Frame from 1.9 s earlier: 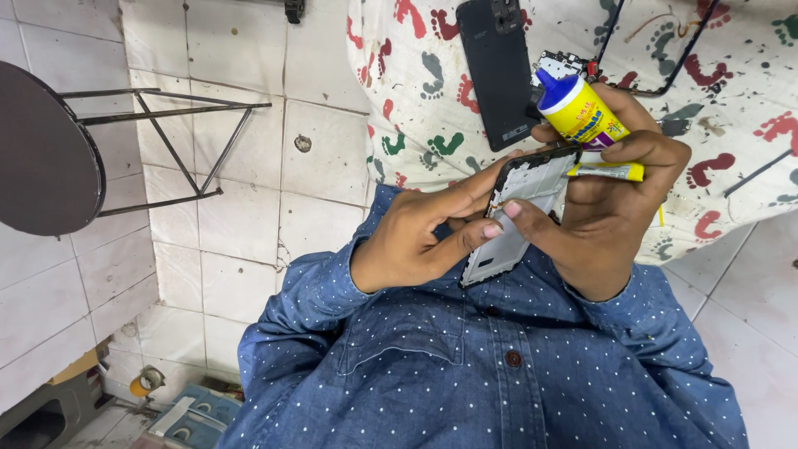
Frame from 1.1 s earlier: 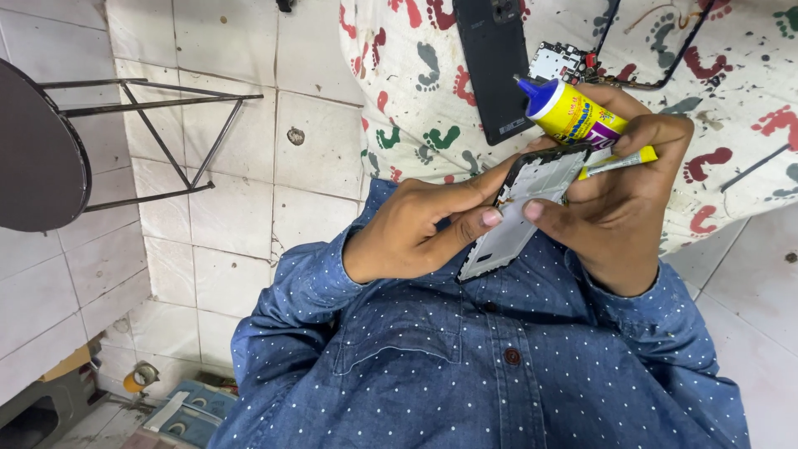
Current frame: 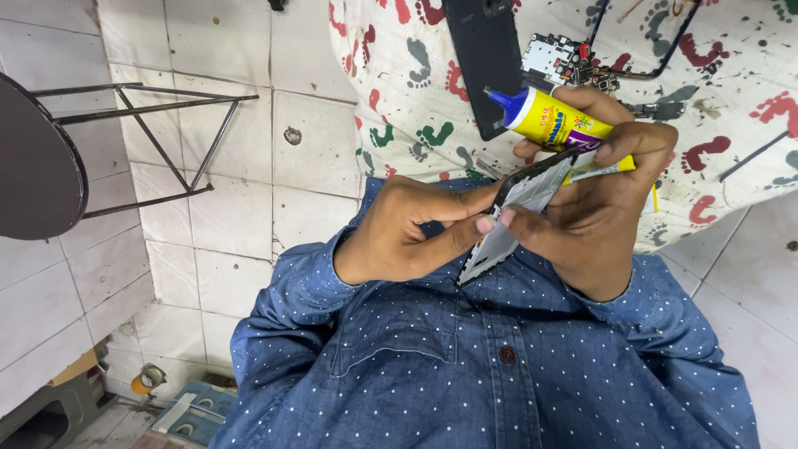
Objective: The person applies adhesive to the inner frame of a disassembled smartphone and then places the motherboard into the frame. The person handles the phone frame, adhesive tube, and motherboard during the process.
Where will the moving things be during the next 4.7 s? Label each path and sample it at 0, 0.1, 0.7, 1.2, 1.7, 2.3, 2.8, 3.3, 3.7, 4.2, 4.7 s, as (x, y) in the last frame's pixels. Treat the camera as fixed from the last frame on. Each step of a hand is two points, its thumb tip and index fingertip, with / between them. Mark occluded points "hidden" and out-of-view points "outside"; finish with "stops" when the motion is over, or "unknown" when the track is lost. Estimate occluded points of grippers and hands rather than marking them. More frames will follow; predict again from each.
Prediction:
white phone inner frame: (517, 215) (518, 216) (517, 217) (518, 217) (519, 213) (538, 211) (538, 214) (503, 189) (469, 141) (421, 109) (424, 107)
yellow adhesive tube with blue nozzle: (561, 125) (562, 125) (561, 127) (562, 126) (574, 124) (605, 147) (608, 172) (704, 151) (600, 213) (566, 217) (542, 211)
left hand: (485, 224)/(506, 186) (485, 224)/(508, 186) (488, 228)/(511, 187) (486, 226)/(510, 187) (482, 219)/(505, 183) (489, 220)/(505, 185) (483, 213)/(504, 189) (462, 176)/(491, 141) (397, 95)/(506, 104) (327, 86)/(455, 58) (335, 85)/(455, 60)
right hand: (508, 201)/(605, 153) (507, 203)/(604, 155) (508, 205)/(602, 163) (510, 204)/(602, 161) (515, 200)/(612, 159) (512, 205)/(644, 183) (509, 200)/(625, 219) (662, 196)/(738, 189) (596, 227)/(641, 199) (574, 235)/(603, 214) (548, 218)/(575, 210)

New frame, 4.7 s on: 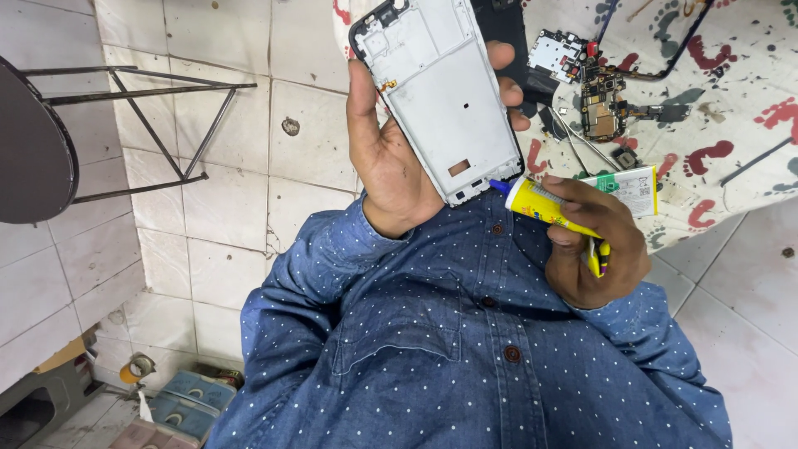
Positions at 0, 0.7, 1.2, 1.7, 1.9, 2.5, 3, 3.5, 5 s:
white phone inner frame: (436, 97) (434, 95) (434, 94) (431, 92) (432, 92) (428, 92) (425, 92) (427, 93) (378, 82)
yellow adhesive tube with blue nozzle: (551, 210) (559, 197) (555, 197) (550, 198) (550, 195) (546, 199) (545, 197) (545, 195) (749, 137)
left hand: (345, 71)/(472, 49) (345, 75)/(467, 48) (345, 76)/(466, 47) (342, 75)/(455, 45) (343, 76)/(454, 44) unknown
right hand: (557, 217)/(586, 209) (571, 209)/(591, 201) (567, 203)/(583, 198) (560, 206)/(577, 201) (560, 203)/(576, 199) (563, 199)/(578, 198) (559, 197)/(578, 197) (556, 197)/(574, 198) (746, 154)/(761, 137)

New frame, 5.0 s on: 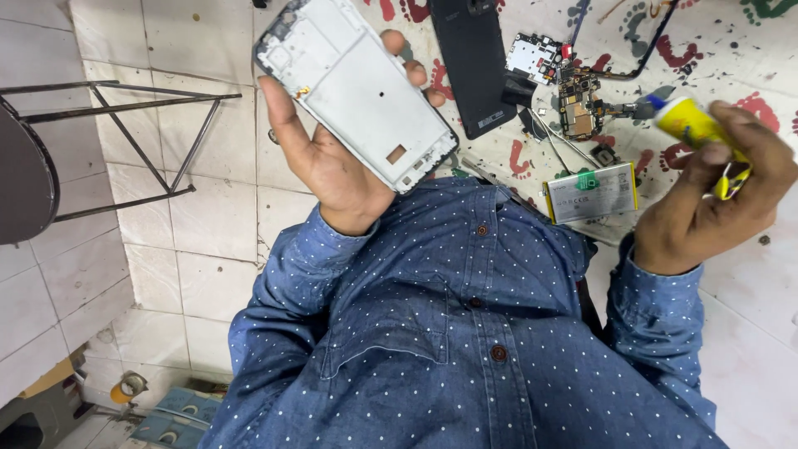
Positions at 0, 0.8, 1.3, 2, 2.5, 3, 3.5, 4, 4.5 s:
white phone inner frame: (355, 90) (360, 95) (410, 99) (417, 105) (422, 108) (402, 102) (394, 104) (393, 107) (405, 113)
yellow adhesive tube with blue nozzle: (698, 130) (640, 102) (640, 102) (640, 102) (640, 102) (650, 99) outside (581, 228) (627, 203)
left hand: (263, 94)/(362, 35) (267, 92)/(372, 41) (324, 83)/(426, 50) (335, 84)/(441, 52) (327, 108)/(445, 60) (311, 105)/(426, 62) (304, 97)/(416, 55) (296, 100)/(416, 59) (305, 84)/(430, 41)
right hand: (715, 147)/(727, 130) (526, 140)/(530, 133) (494, 194)/(492, 181) (479, 192)/(480, 171) (482, 195)/(518, 142) (591, 149)/(626, 111) outside (564, 226)/(599, 208) (630, 194)/(636, 172)

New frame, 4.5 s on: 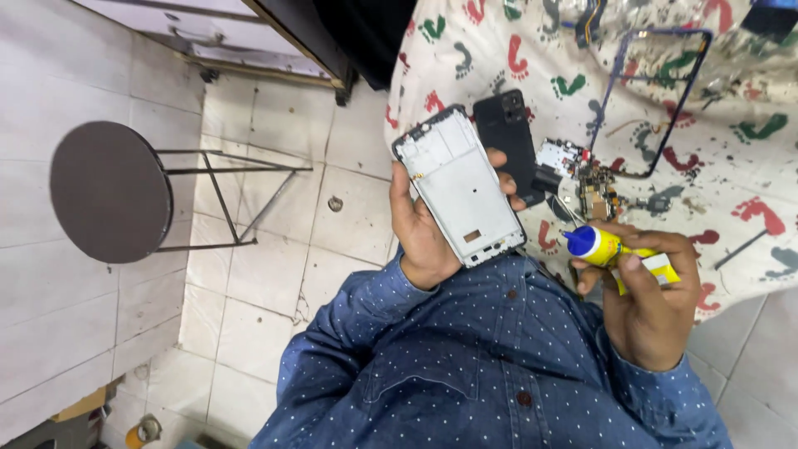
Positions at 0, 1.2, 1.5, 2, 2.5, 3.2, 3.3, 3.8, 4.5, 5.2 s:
yellow adhesive tube with blue nozzle: (614, 253) (620, 277) (655, 277) (659, 247) (633, 251) (610, 242) (606, 237) (601, 237) (597, 234) (593, 236)
left hand: (391, 163)/(479, 144) (384, 155)/(469, 125) (380, 165)/(465, 136) (382, 145)/(472, 117) (387, 143)/(478, 117) (386, 144)/(471, 119) (385, 144)/(469, 119) (383, 146)/(467, 123) stops
right hand: (628, 262)/(633, 246) (605, 283)/(627, 270) (612, 266)/(637, 250) (631, 238)/(633, 230) (616, 247)/(608, 239) (608, 237)/(602, 231) (607, 235)/(602, 229) (602, 234)/(600, 228) (602, 235)/(598, 231) (598, 236)/(596, 234)

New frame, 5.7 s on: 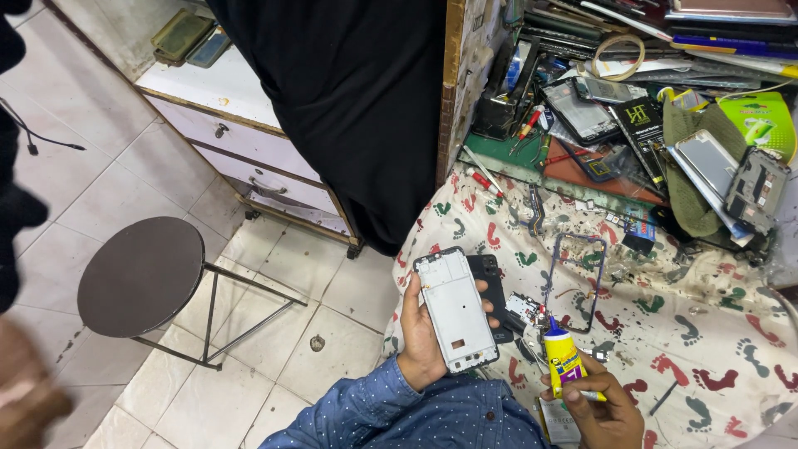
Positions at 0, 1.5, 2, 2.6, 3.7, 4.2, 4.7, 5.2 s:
white phone inner frame: (455, 311) (522, 310) (510, 308) (449, 297) (464, 300) (464, 296) (447, 300) (462, 315)
yellow adhesive tube with blue nozzle: (565, 362) (603, 350) (631, 350) (691, 266) (700, 280) (691, 323) (560, 406) (542, 379)
left hand: (411, 276)/(472, 271) (471, 271)/(554, 281) (458, 277)/(541, 281) (402, 274)/(461, 265) (417, 272)/(482, 267) (415, 271)/(484, 269) (397, 280)/(466, 274) (415, 287)/(482, 288)
right hand: (568, 380)/(566, 379) (598, 356)/(629, 347) (626, 360)/(656, 353) (693, 271)/(709, 264) (707, 303)/(698, 275) (681, 336)/(700, 326) (578, 427)/(588, 411) (566, 395)/(552, 373)

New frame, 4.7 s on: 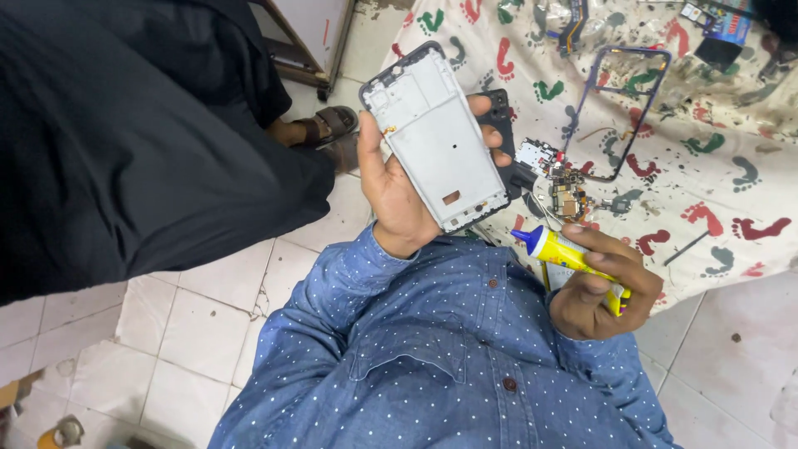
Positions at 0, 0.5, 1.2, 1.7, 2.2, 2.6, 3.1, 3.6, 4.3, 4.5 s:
white phone inner frame: (435, 137) (456, 156) (501, 200) (501, 203) (499, 203) stops
yellow adhesive tube with blue nozzle: (574, 258) (557, 232) (569, 205) (554, 194) (555, 195) (541, 190) (542, 189) (546, 188) (532, 205) (531, 207)
left hand: (360, 113)/(464, 94) (389, 121)/(487, 114) (445, 172)/(505, 168) (448, 178)/(518, 181) (444, 175)/(519, 179) (442, 175)/(513, 178) (445, 178)/(505, 183) (446, 176)/(517, 182) (448, 187)/(510, 172) (448, 186)/(510, 174)
right hand: (594, 281)/(607, 260) (589, 251)/(570, 222) (554, 214)/(605, 203) (540, 206)/(588, 193) (542, 199)/(586, 193) (529, 197)/(574, 187) (532, 195)/(574, 187) (538, 193)/(580, 185) (521, 215)/(559, 207) (521, 218)/(558, 207)

